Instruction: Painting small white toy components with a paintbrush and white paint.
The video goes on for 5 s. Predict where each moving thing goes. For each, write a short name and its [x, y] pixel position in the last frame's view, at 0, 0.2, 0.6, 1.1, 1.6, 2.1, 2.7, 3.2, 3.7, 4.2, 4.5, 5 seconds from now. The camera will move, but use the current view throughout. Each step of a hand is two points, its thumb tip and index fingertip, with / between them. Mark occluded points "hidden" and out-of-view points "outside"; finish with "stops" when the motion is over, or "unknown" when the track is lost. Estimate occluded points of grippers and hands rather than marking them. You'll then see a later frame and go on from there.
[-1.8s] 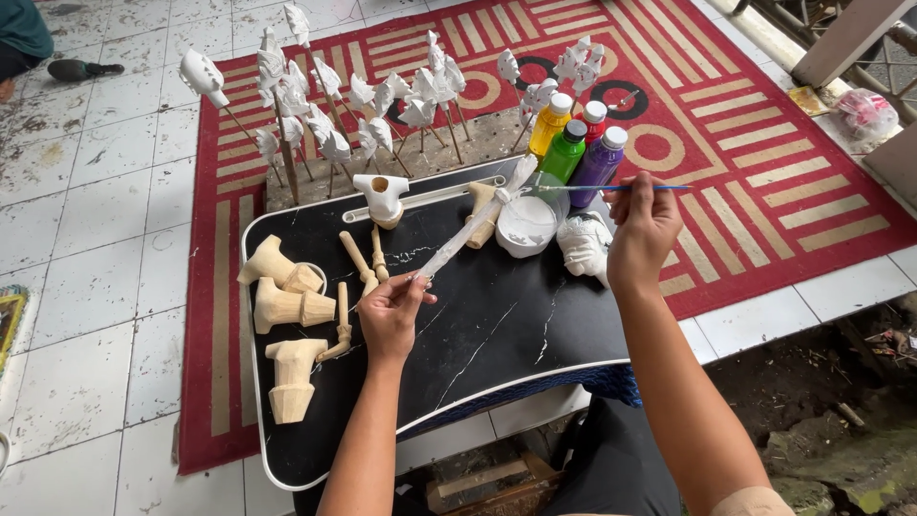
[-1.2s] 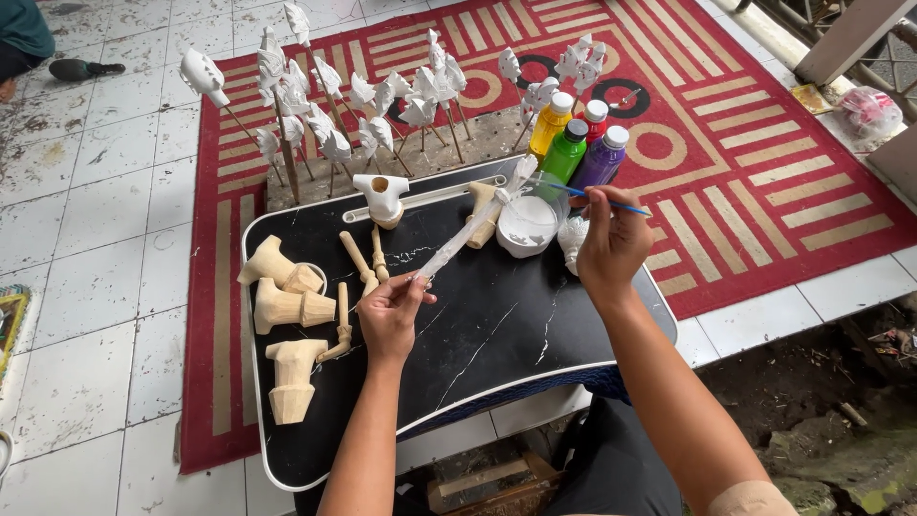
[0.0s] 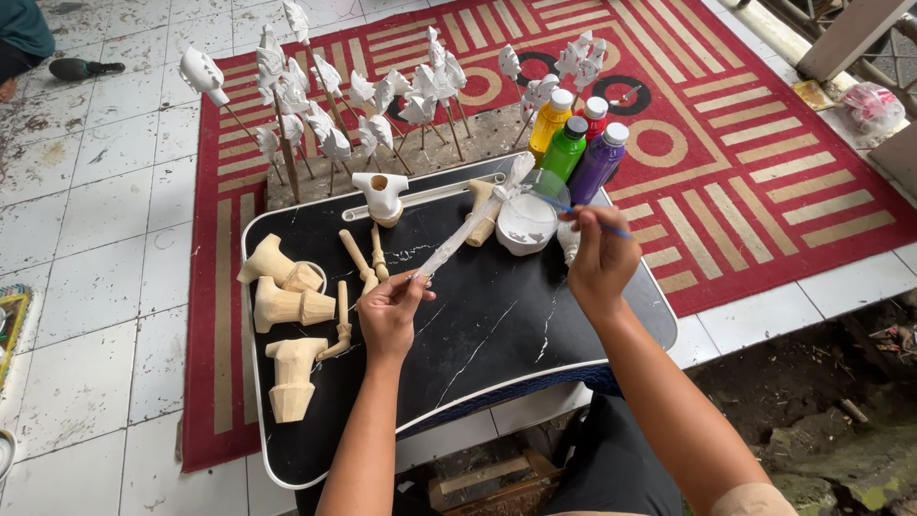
thin blue paintbrush: [579, 215] [596, 182] [574, 216] [580, 203] [592, 186] [573, 215] [562, 230] [593, 189] [577, 217] [580, 210] [592, 190] [585, 207]
right hand: [587, 210]/[575, 212] [611, 183]/[599, 183] [587, 213]/[574, 216] [588, 204]/[577, 205] [609, 190]/[595, 188] [587, 217]/[572, 218] [570, 228]/[558, 231] [611, 191]/[596, 191] [595, 213]/[581, 216] [593, 211]/[579, 212] [605, 187]/[590, 189] [595, 203]/[582, 206]

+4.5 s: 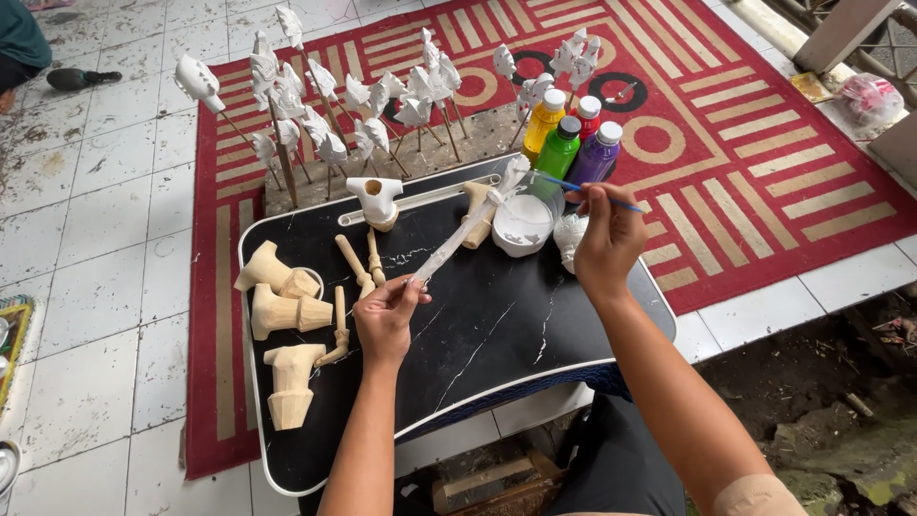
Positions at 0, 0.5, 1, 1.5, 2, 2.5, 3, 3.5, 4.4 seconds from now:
thin blue paintbrush: [585, 191] [578, 208] [576, 205] [564, 226] [566, 227] [570, 222] [580, 206] [549, 264] [517, 266]
right hand: [597, 187]/[583, 190] [588, 203]/[575, 207] [580, 203]/[568, 203] [569, 224]/[558, 224] [575, 227]/[563, 229] [578, 221]/[566, 221] [594, 212]/[580, 210] [557, 263]/[549, 267] [523, 267]/[513, 267]

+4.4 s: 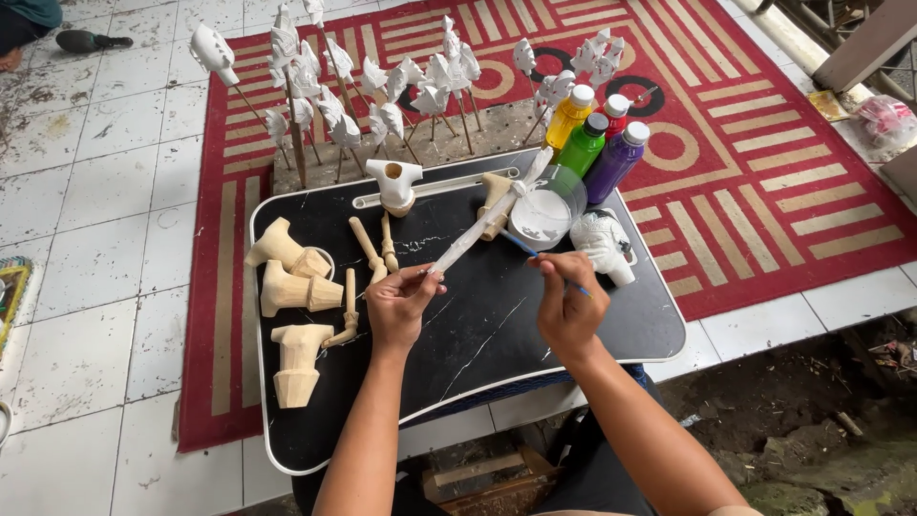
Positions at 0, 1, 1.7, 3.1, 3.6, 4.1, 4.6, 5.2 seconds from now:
thin blue paintbrush: [542, 261] [544, 259] [556, 237] [549, 258] [540, 251] [503, 289] [550, 247] [561, 243]
right hand: [547, 262]/[536, 262] [545, 254]/[534, 255] [555, 240]/[545, 241] [549, 258]/[538, 256] [550, 248]/[538, 252] [502, 294]/[497, 295] [541, 249]/[534, 251] [563, 245]/[554, 246]

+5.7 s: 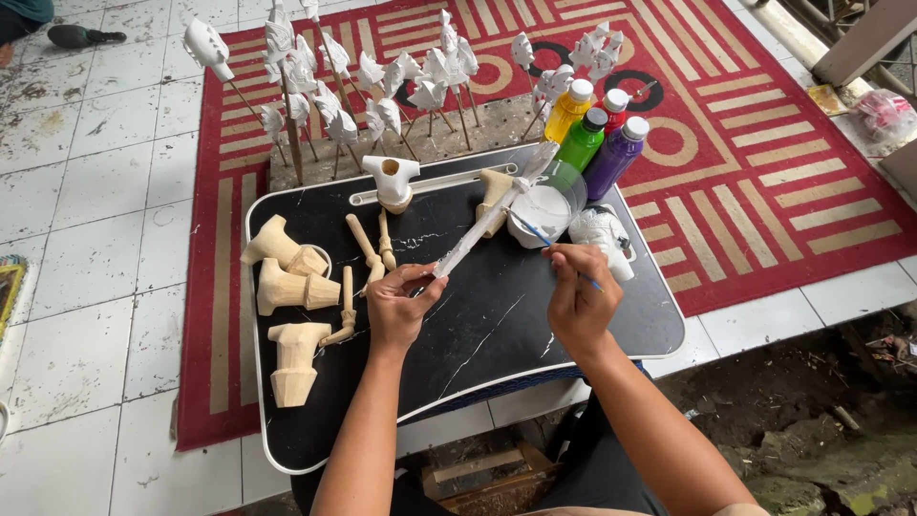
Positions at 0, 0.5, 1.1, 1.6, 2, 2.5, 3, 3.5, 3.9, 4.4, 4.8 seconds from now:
thin blue paintbrush: [555, 249] [533, 262] [524, 266] [511, 288] [514, 286] [498, 304] [543, 261] [565, 255] [513, 296] [557, 244] [531, 264]
right hand: [559, 252]/[549, 254] [540, 265]/[531, 267] [527, 266]/[518, 269] [509, 292]/[504, 295] [511, 291]/[506, 295] [496, 308]/[492, 312] [542, 261]/[534, 265] [564, 254]/[554, 256] [513, 302]/[507, 303] [562, 250]/[552, 249] [540, 268]/[529, 268]

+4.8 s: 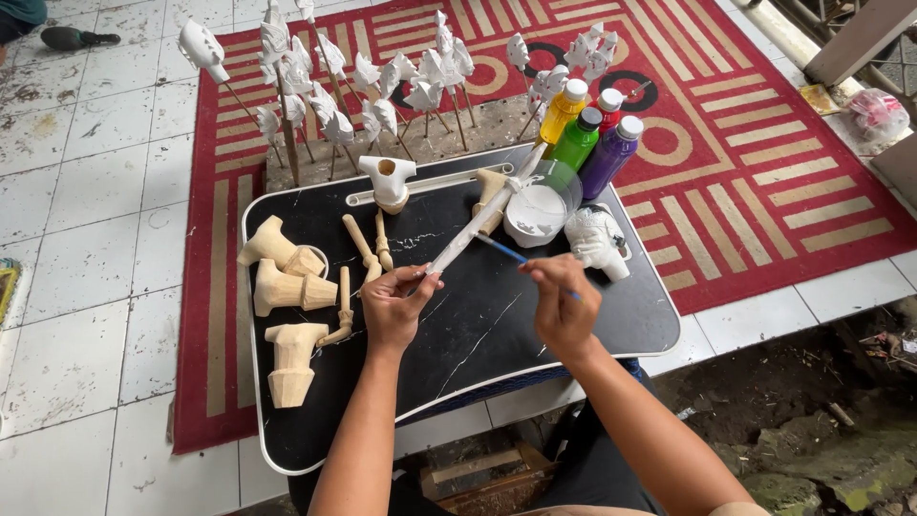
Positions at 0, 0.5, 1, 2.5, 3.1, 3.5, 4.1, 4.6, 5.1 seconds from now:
white wooden puppet arm: [487, 212] [480, 208] [483, 207] [501, 216] [501, 218] [503, 218] [506, 227] stops
thin blue paintbrush: [527, 264] [582, 250] [633, 204] [614, 213] [612, 213] [612, 213] [597, 208] stops
left hand: [440, 279]/[430, 269] [421, 268]/[419, 260] [432, 275]/[419, 264] [448, 279]/[430, 263] stops
right hand: [536, 268]/[526, 268] [606, 259]/[589, 257] [661, 197]/[638, 201] [634, 204]/[616, 211] [630, 205]/[612, 212] [629, 203]/[611, 208] [608, 199]/[604, 204] stops

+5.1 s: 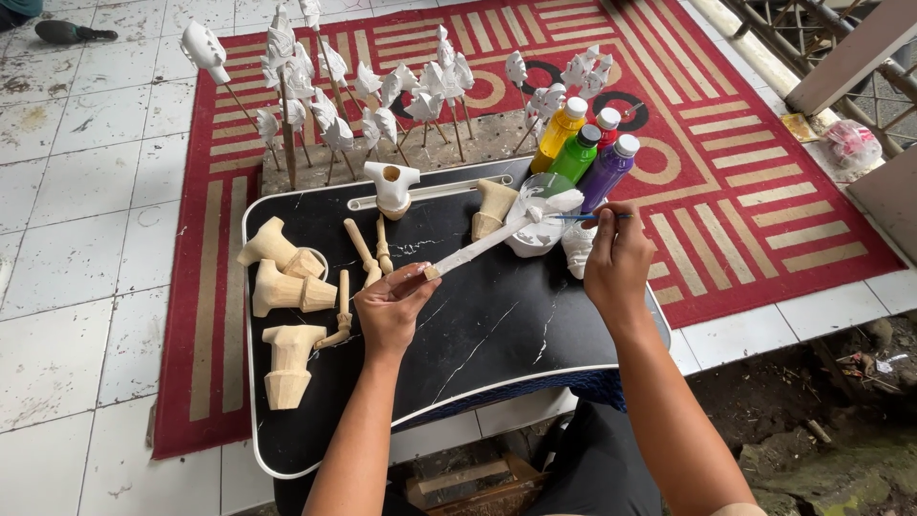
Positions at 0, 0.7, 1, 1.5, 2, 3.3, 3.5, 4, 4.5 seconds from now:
thin blue paintbrush: [592, 216] [597, 215] [596, 217] [605, 221] [635, 248] [507, 269] [505, 274] [497, 279] [482, 295]
right hand: [611, 212]/[598, 216] [620, 209]/[604, 212] [623, 212]/[605, 216] [632, 218]/[613, 221] [682, 254]/[670, 254] [540, 261]/[517, 270] [537, 271]/[517, 280] [525, 275]/[506, 282] [505, 294]/[485, 300]

